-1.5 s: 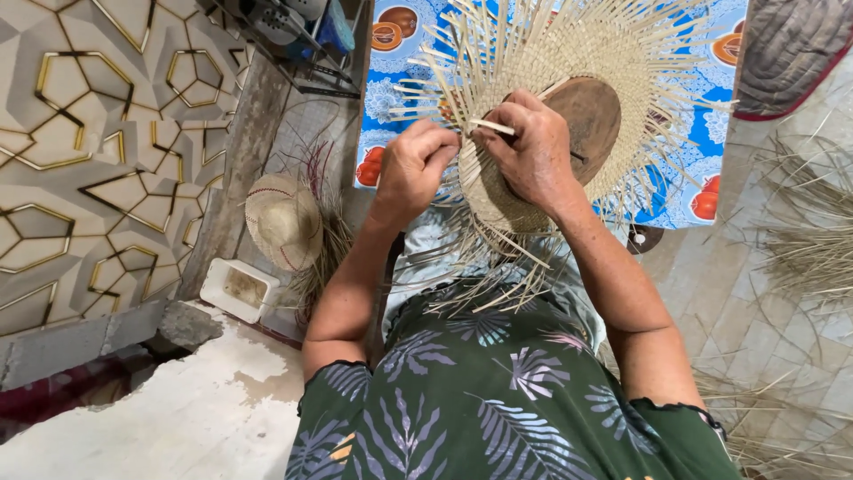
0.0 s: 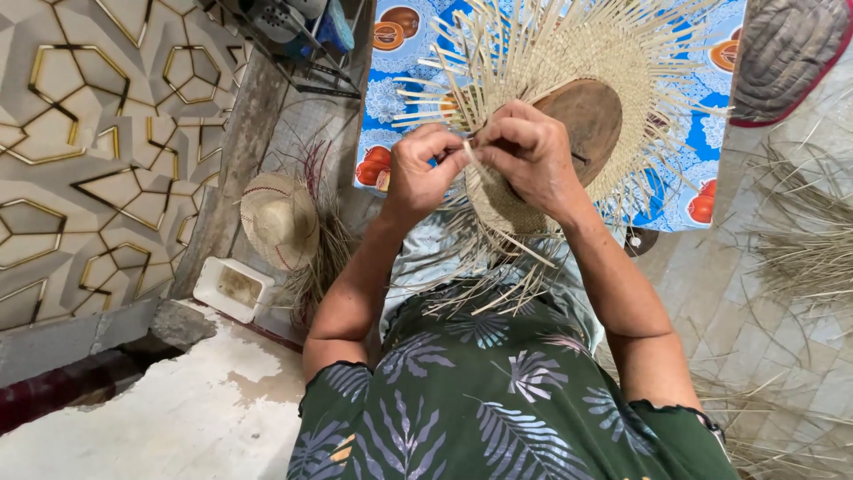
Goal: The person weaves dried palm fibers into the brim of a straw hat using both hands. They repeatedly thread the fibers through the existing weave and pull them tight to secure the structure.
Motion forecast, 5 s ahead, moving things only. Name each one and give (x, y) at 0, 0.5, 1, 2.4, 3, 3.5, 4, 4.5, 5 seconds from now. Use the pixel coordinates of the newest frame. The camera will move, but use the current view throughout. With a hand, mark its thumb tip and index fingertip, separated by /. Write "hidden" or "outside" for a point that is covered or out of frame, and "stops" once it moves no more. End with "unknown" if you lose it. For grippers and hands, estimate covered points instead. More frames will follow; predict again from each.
left hand: (468, 151)/(467, 158) (470, 145)/(470, 143) (473, 148)/(474, 150) (458, 135)/(465, 140) (464, 138)/(467, 144) (470, 141)/(461, 150) (468, 140)/(466, 139) (465, 139)/(464, 142) (467, 138)/(468, 133)
right hand: (476, 150)/(474, 143) (479, 144)/(478, 145) (477, 129)/(478, 131) (479, 126)/(508, 134) (482, 127)/(501, 134) (500, 107)/(514, 117) (484, 143)/(480, 136) (497, 120)/(476, 126) (459, 123)/(470, 122)

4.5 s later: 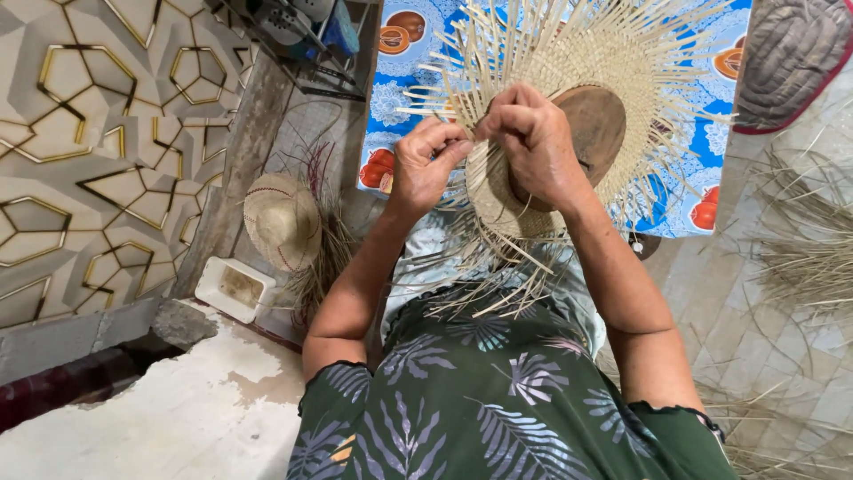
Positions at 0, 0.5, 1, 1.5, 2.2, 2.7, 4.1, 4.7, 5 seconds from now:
right hand: (501, 126)/(479, 132) (462, 128)/(474, 127) (489, 120)/(492, 123) (492, 118)/(507, 124) (490, 119)/(506, 122) (490, 118)/(505, 120) (515, 136)/(481, 143) (469, 125)/(484, 126) (480, 122)/(505, 115)

